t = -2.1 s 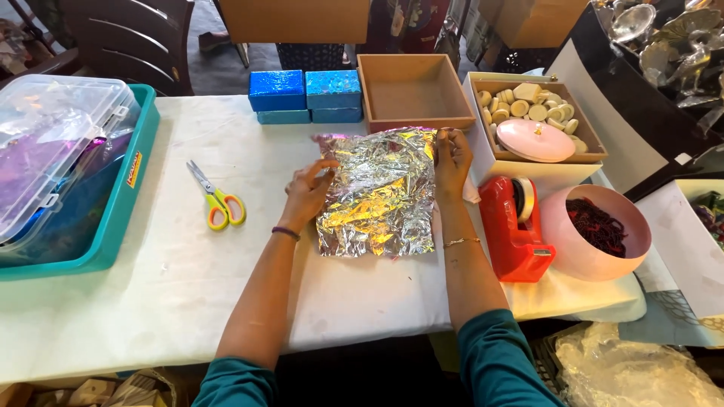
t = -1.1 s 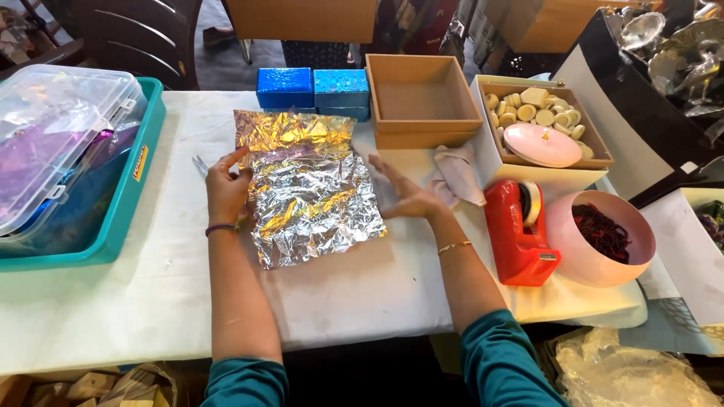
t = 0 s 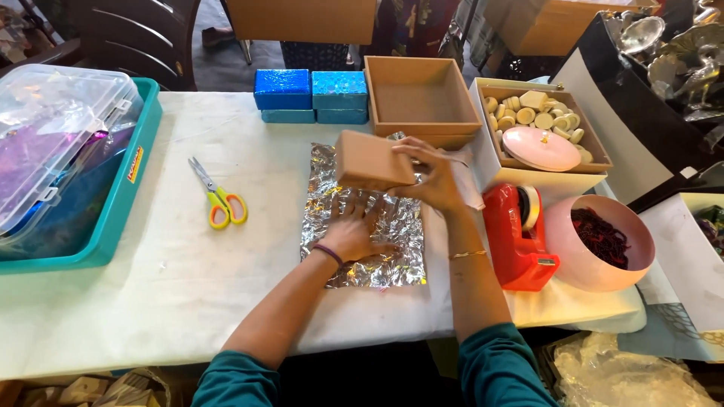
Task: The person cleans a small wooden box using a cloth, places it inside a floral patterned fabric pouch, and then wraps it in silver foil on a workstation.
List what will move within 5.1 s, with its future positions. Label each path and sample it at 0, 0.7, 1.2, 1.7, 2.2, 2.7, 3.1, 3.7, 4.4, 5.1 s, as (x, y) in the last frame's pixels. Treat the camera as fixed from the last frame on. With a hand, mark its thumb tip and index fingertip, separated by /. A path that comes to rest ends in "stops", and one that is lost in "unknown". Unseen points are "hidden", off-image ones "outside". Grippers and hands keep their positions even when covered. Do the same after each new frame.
silver and purple foil sheet: (364, 213) (342, 211) (342, 211) (342, 211) (344, 213) (351, 226) (351, 236) (354, 241) (353, 230) (353, 225)
small brown wooden box: (373, 162) (352, 182) (339, 183) (339, 187) (344, 205) (344, 205) (344, 205) (344, 205) (352, 196) (348, 194)
left hand: (399, 250)/(381, 197) (337, 195)/(335, 161) (320, 165)/(312, 172) (317, 167)/(304, 169) (286, 193)/(280, 162) (300, 160)/(268, 139) (294, 195)/(302, 186) (321, 230)/(319, 196) (337, 218)/(336, 189) (331, 218)/(333, 180)
right hand: (392, 195)/(396, 150) (379, 193)/(377, 162) (362, 201)/(367, 155) (362, 207)/(372, 158) (399, 207)/(396, 159) (379, 169)/(399, 142) (399, 187)/(394, 168) (370, 232)/(347, 187) (365, 213)/(359, 186) (365, 206)/(353, 171)

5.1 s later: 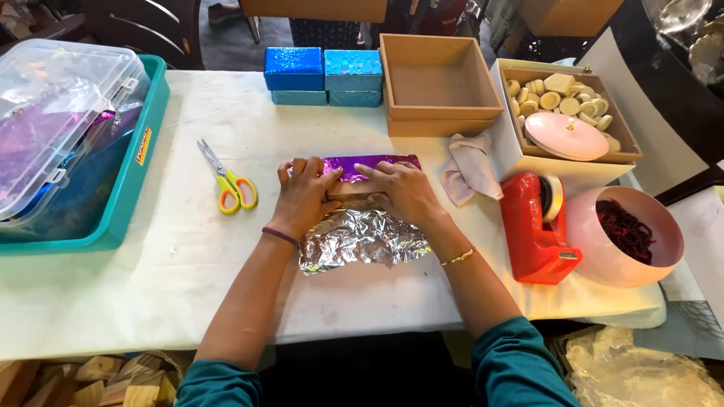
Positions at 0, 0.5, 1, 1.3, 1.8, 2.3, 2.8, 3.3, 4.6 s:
small brown wooden box: (356, 188) (350, 187) (341, 191) (338, 195) (356, 196) (356, 198) (348, 197) stops
left hand: (337, 209)/(340, 170) (335, 208)/(337, 174) (334, 204)/(338, 174) (333, 205)/(339, 175) (332, 205)/(339, 177) (335, 205)/(339, 174) (332, 201)/(336, 172) (301, 172)/(291, 144) (335, 206)/(332, 172)
right hand: (372, 197)/(360, 161) (371, 200)/(358, 186) (368, 203)/(357, 170) (370, 204)/(364, 179) (414, 176)/(398, 138) (427, 164)/(418, 153) (346, 203)/(343, 170) (346, 204)/(341, 174) (345, 203)/(343, 177)

